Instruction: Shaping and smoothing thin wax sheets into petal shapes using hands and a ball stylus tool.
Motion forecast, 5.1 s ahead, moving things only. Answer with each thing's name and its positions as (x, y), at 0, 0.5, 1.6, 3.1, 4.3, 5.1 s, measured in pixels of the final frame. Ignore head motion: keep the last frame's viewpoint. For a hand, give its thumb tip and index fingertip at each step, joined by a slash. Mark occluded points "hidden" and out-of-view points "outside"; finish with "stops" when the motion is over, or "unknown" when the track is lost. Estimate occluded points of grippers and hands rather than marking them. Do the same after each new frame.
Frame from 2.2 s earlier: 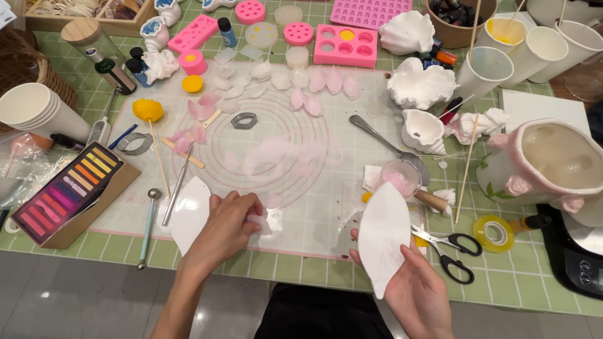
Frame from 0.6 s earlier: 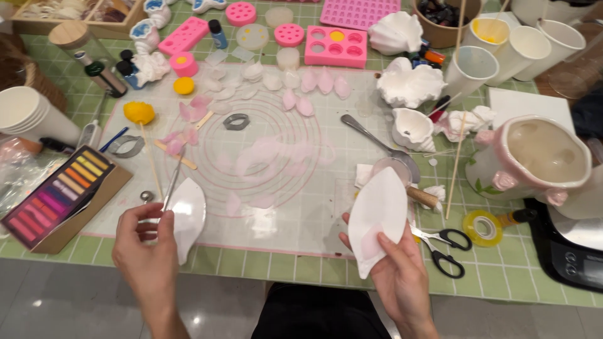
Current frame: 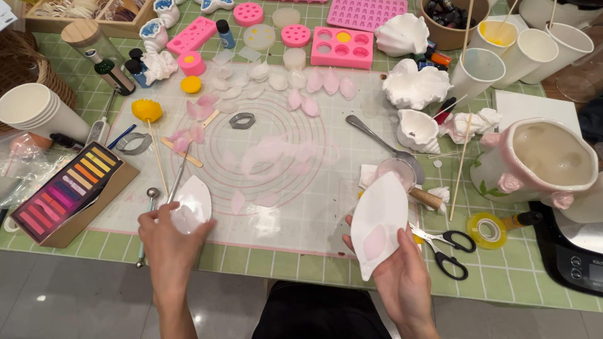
white leaf-shaped veiner mold half: (379, 223) (375, 224) (406, 197) (406, 195) hidden hidden
white leaf-shaped veiner mold half: (192, 207) (203, 211) (383, 223) (388, 227) (417, 230) (384, 225)
left hand: (211, 224)/(173, 205) (197, 215)/(173, 191) (392, 252)/(357, 200) (381, 255)/(379, 242) (414, 249)/(407, 232) (381, 242)/(383, 232)
right hand: (404, 227)/(384, 200) (413, 227)/(378, 201) (402, 240)/(398, 209) (391, 236)/(380, 221) (410, 251)/(405, 241) (384, 246)/(393, 217)

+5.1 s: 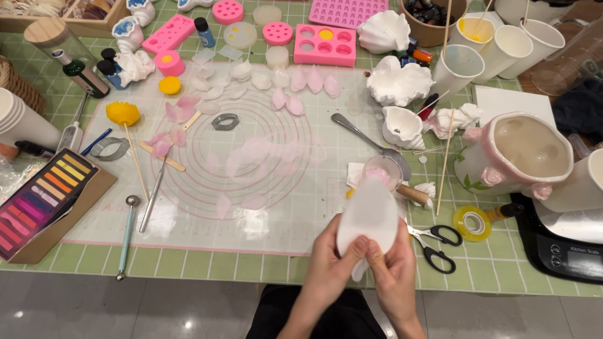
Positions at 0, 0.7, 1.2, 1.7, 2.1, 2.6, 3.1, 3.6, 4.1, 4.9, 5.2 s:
white leaf-shaped veiner mold half: hidden hidden (342, 199) hidden hidden hidden (354, 172) (339, 172) (323, 172) (321, 200) (320, 212)
white leaf-shaped veiner mold half: (368, 219) (345, 223) (326, 219) (336, 214) (341, 207) (335, 208) (349, 199) (319, 192) (314, 198) (320, 190) (298, 199)
left hand: (365, 236)/(367, 227) (341, 229)/(348, 227) (336, 223)/(338, 218) (350, 229)/(351, 222) (351, 213)/(352, 210) (344, 203)/(346, 200) (347, 206)/(350, 204) (325, 198)/(326, 189) (322, 203)/(326, 197) (338, 254)/(325, 216) (295, 223)/(296, 199)
right hand: (368, 240)/(377, 211) (351, 245)/(352, 222) (337, 254)/(343, 206) (343, 240)/(351, 209) (349, 233)/(360, 202) (349, 225)/(346, 201) (356, 211)/(360, 198) (324, 224)/(340, 173) (323, 227)/(328, 193) (365, 207)/(332, 188) (329, 230)/(324, 192)

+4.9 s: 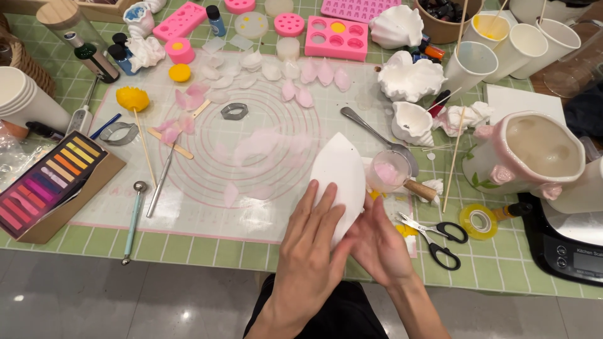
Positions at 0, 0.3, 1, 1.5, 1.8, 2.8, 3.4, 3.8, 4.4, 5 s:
white leaf-shaped veiner mold half: (336, 192) (335, 203) (346, 194) (327, 202) (327, 204) (302, 231) (299, 225) stops
white leaf-shaped veiner mold half: (338, 181) (321, 187) (326, 185) (271, 180) (186, 200) (190, 214) stops
teal ball stylus tool: (133, 222) (133, 222) (133, 222) (133, 222) (133, 222) (133, 222) (133, 222) (133, 222) (127, 209) (344, 237)
thin pink wax petal: hidden hidden hidden (325, 219) (326, 224) (283, 223) (341, 228) (361, 238) (358, 236) (370, 239)
left hand: (353, 246)/(341, 207) (311, 213)/(312, 189) (318, 222)/(319, 196) (233, 215)/(231, 194) (178, 223)/(174, 207) (268, 236)/(277, 235) (337, 250)/(331, 240) (229, 234)/(220, 227) (136, 225)/(133, 222) (330, 251)/(329, 245)
right hand: (380, 200)/(346, 181) (343, 221)/(338, 184) (346, 228)/(349, 188) (338, 231)/(333, 191) (334, 251)/(336, 197) (313, 252)/(321, 228) (395, 227)/(363, 190) (396, 207)/(350, 187) (387, 203)/(344, 189) (403, 206)/(357, 190)

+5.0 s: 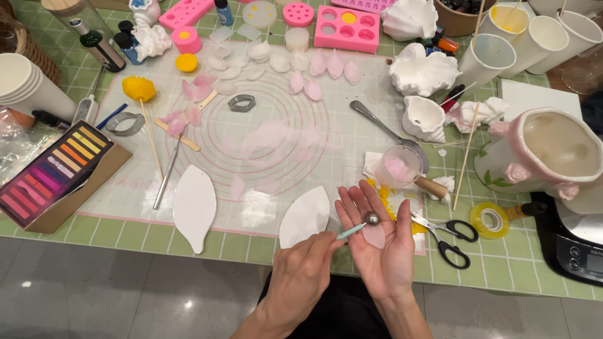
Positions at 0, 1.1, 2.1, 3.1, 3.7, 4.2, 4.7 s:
teal ball stylus tool: (349, 233) (354, 241) (358, 228) (359, 232) (366, 240) (365, 244) (363, 229)
thin pink wax petal: (374, 234) (380, 230) (386, 231) (388, 228) (393, 232) stops
left hand: (333, 246)/(333, 239) (341, 246)/(332, 247) (346, 237)/(339, 239) (347, 239)/(340, 235) (350, 245)/(348, 240) (349, 249)/(346, 241) (347, 235)/(340, 247)
right hand: (409, 201)/(362, 184) (432, 204)/(363, 186) (437, 201)/(368, 184) (438, 201)/(370, 184) (444, 200)/(373, 185) (444, 199)/(374, 183) (432, 202)/(370, 188)

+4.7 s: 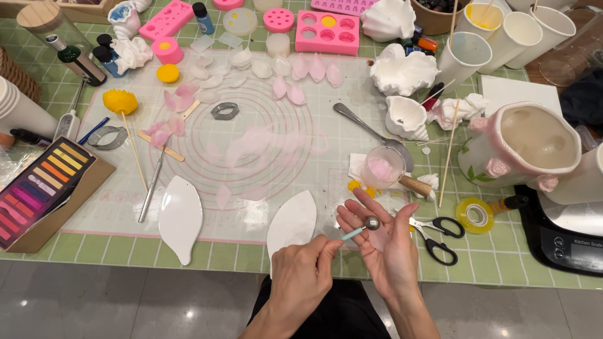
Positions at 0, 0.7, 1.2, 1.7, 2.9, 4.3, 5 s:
teal ball stylus tool: (349, 235) (346, 223) (347, 219) (330, 221) (320, 225) (277, 63) (263, 42)
thin pink wax petal: (379, 238) (373, 235) (363, 230) (356, 236) (343, 239) hidden (267, 78)
left hand: (335, 242)/(330, 254) (356, 226)/(347, 220) (347, 220)/(341, 215) (342, 229)/(345, 222) (336, 230)/(340, 221) (282, 88)/(283, 84) (266, 65)/(261, 67)
right hand: (417, 204)/(357, 193) (391, 200)/(354, 189) (368, 229)/(350, 221) (364, 237)/(343, 238) (359, 237)/(336, 237) (349, 186)/(340, 171) (351, 196)/(340, 185)

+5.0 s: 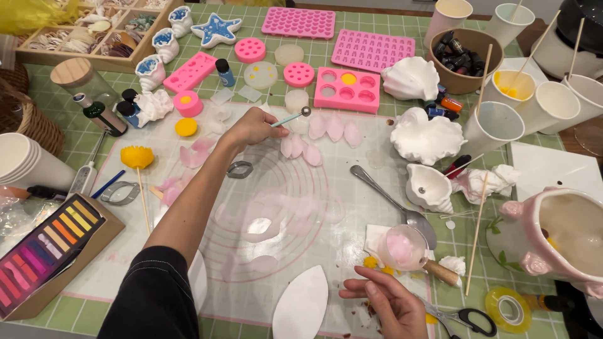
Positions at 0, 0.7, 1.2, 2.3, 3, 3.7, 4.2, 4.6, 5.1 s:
white leaf-shaped veiner mold half: (301, 306) (301, 306) (301, 306) outside (302, 324) (316, 291) stops
teal ball stylus tool: (285, 121) (357, 161) (351, 204) (110, 291) stops
thin pink wax petal: (224, 230) (224, 230) (224, 230) (224, 230) (218, 237) (325, 326) (315, 325) outside (322, 334)
left hand: (287, 134)/(281, 135) (357, 180)/(357, 178) (364, 213)/(364, 205) (210, 229)/(222, 215) (219, 230)/(217, 225) (312, 329)/(310, 308) (301, 330)/(298, 314) outside (321, 324)/(317, 319)
right hand: (372, 288)/(360, 271) (406, 253)/(399, 235) (422, 296)/(415, 274) outside/(315, 291) (314, 329)/(334, 276) (343, 311)/(335, 301) (336, 330)/(326, 329) outside (333, 336)/(328, 334)

